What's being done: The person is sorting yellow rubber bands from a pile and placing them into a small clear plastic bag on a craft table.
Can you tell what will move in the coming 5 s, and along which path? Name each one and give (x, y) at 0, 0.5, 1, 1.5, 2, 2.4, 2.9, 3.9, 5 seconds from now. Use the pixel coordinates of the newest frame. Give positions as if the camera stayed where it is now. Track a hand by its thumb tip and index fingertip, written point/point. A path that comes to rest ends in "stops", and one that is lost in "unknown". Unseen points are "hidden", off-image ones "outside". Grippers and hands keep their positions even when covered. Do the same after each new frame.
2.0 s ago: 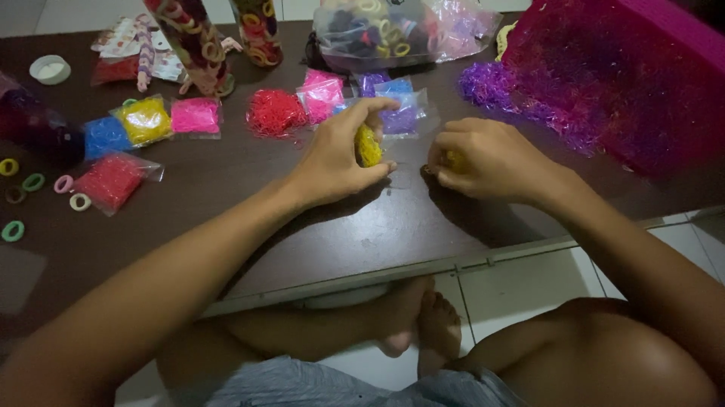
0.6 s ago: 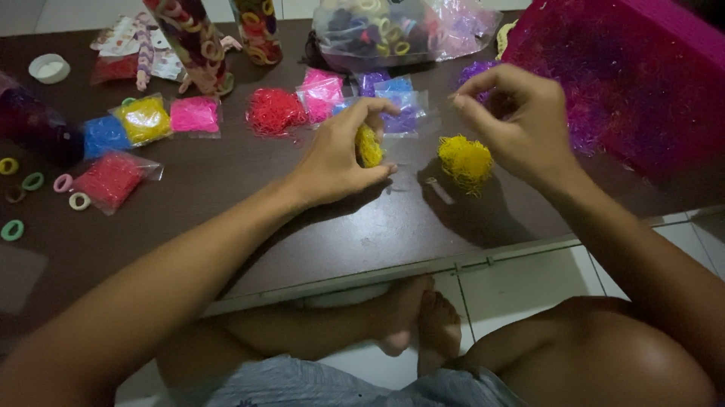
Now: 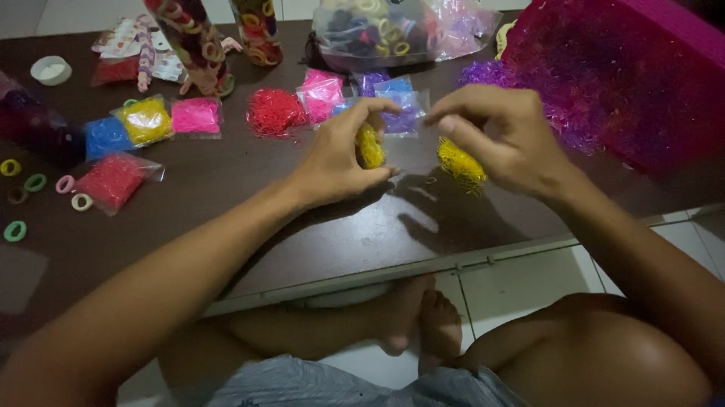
small clear plastic bag of yellow rubber bands: (370, 146) (376, 161) (356, 130) (344, 119) (360, 137) (364, 141) (370, 155) (373, 157) (358, 132)
left hand: (389, 170)/(397, 110) (392, 185)/(413, 124) (383, 147)/(380, 83) (375, 134)/(360, 70) (385, 156)/(387, 92) (390, 162)/(393, 98) (409, 173)/(411, 114) (406, 178)/(416, 120) (386, 154)/(384, 95)
right hand: (446, 125)/(431, 122) (409, 176)/(393, 165) (469, 85)/(462, 67) (438, 180)/(438, 173) (469, 76)/(472, 65) (440, 100)/(428, 101) (396, 173)/(381, 158) (399, 160)/(384, 160) (450, 134)/(444, 120)

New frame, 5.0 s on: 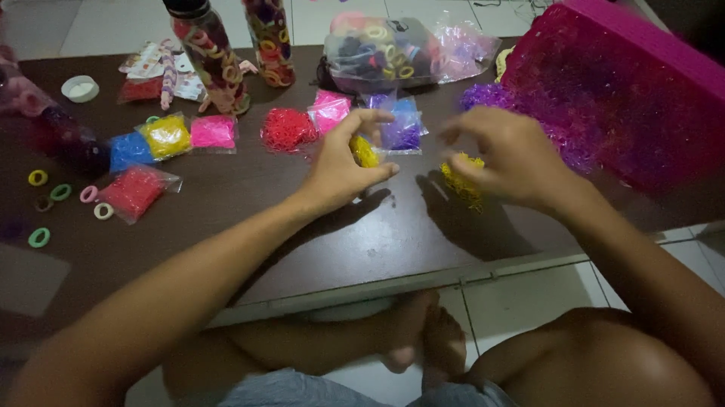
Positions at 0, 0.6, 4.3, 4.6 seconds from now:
right hand: (451, 152)/(446, 139) (451, 181)/(455, 166) unknown

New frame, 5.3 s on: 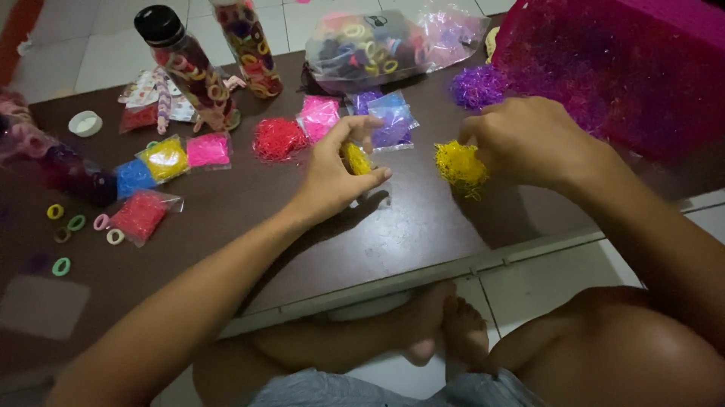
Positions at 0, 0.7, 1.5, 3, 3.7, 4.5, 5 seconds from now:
small clear plastic bag of yellow rubber bands: (358, 159) (362, 160) (394, 156) (392, 188) (394, 189) (414, 180) (407, 180)
left hand: (385, 176)/(380, 120) (389, 177)/(385, 121) (413, 172)/(417, 120) (415, 208)/(419, 155) (419, 210)/(417, 152) (415, 202)/(419, 154) (415, 203)/(421, 161)
right hand: (490, 151)/(470, 138) (496, 167)/(490, 146) (491, 155)/(490, 143) (470, 155)/(469, 146) (436, 209)/(413, 184) (457, 157)/(435, 169) (447, 169)/(426, 185)

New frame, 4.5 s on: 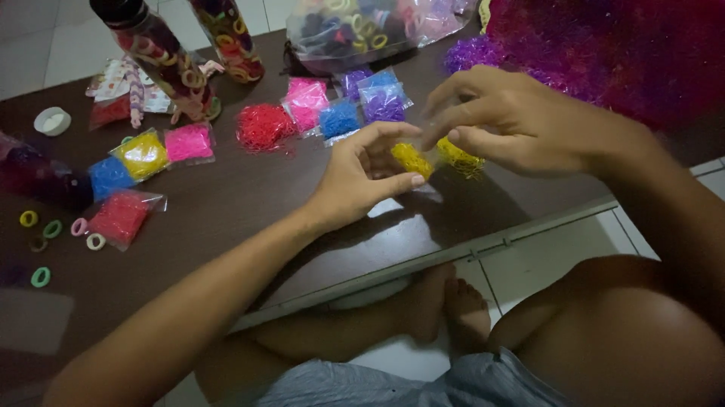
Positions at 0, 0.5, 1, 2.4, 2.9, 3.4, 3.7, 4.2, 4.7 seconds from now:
small clear plastic bag of yellow rubber bands: (412, 162) (405, 163) (405, 167) (400, 160) (401, 159) (401, 163) (396, 165) (404, 163) (403, 162)
left hand: (415, 186)/(417, 134) (415, 187)/(419, 141) (416, 192)/(422, 143) (406, 181)/(413, 133) (411, 181)/(413, 133) (408, 182)/(414, 133) (415, 184)/(416, 134) (416, 186)/(425, 146) (417, 184)/(423, 145)
right hand: (459, 135)/(435, 150) (449, 148)/(426, 167) (441, 158)/(425, 171) (433, 165)/(420, 162) (435, 141)/(429, 149) (432, 156)/(414, 154) (430, 165)/(409, 156) (435, 151)/(430, 159) (436, 162)/(429, 162)

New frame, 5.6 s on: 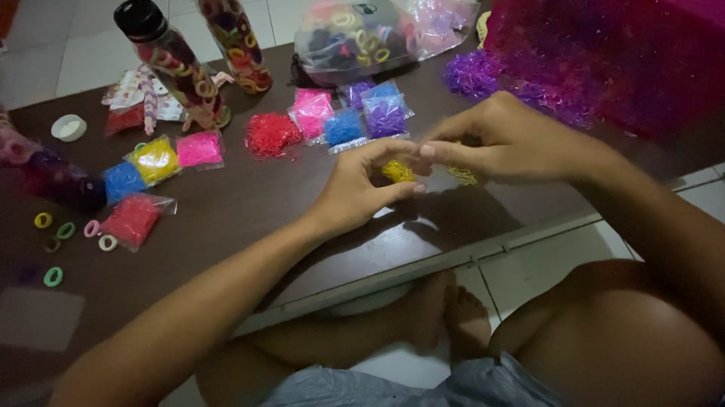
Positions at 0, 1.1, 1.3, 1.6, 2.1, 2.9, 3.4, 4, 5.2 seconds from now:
left hand: (420, 192)/(423, 147) (417, 186)/(413, 136) (415, 180)/(412, 141) (412, 183)/(414, 146) (411, 186)/(413, 147) (414, 190)/(418, 151) stops
right hand: (426, 153)/(441, 176) (440, 129)/(429, 158) (445, 125)/(442, 159) (452, 128)/(439, 151) (447, 149)/(432, 167) (443, 152)/(426, 172) (446, 153)/(430, 172) (447, 136)/(430, 149) (443, 152)/(429, 161)

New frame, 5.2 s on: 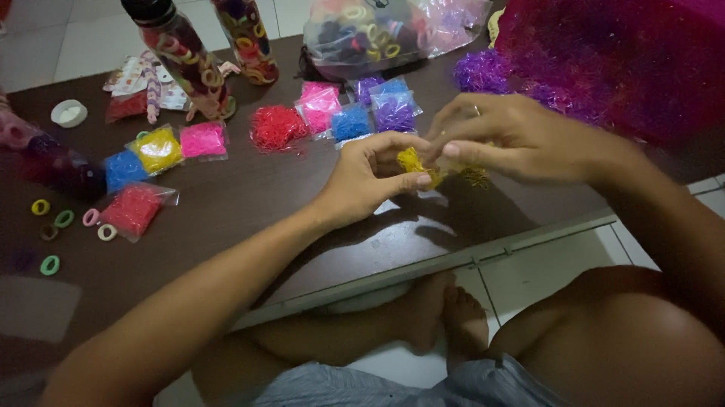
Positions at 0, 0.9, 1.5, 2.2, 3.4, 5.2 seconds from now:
small clear plastic bag of yellow rubber bands: (417, 166) (403, 163) (403, 167) (381, 139) (398, 160) (396, 154)
left hand: (422, 185)/(428, 148) (413, 187)/(415, 121) (410, 195)/(422, 127) (401, 168)/(389, 96) (412, 189)/(417, 115) (410, 187)/(409, 110)
right hand: (455, 149)/(438, 158) (457, 135)/(462, 133) (459, 127)/(441, 128) (495, 149)/(487, 134) (488, 114)/(485, 107) (164, 66)/(159, 80)

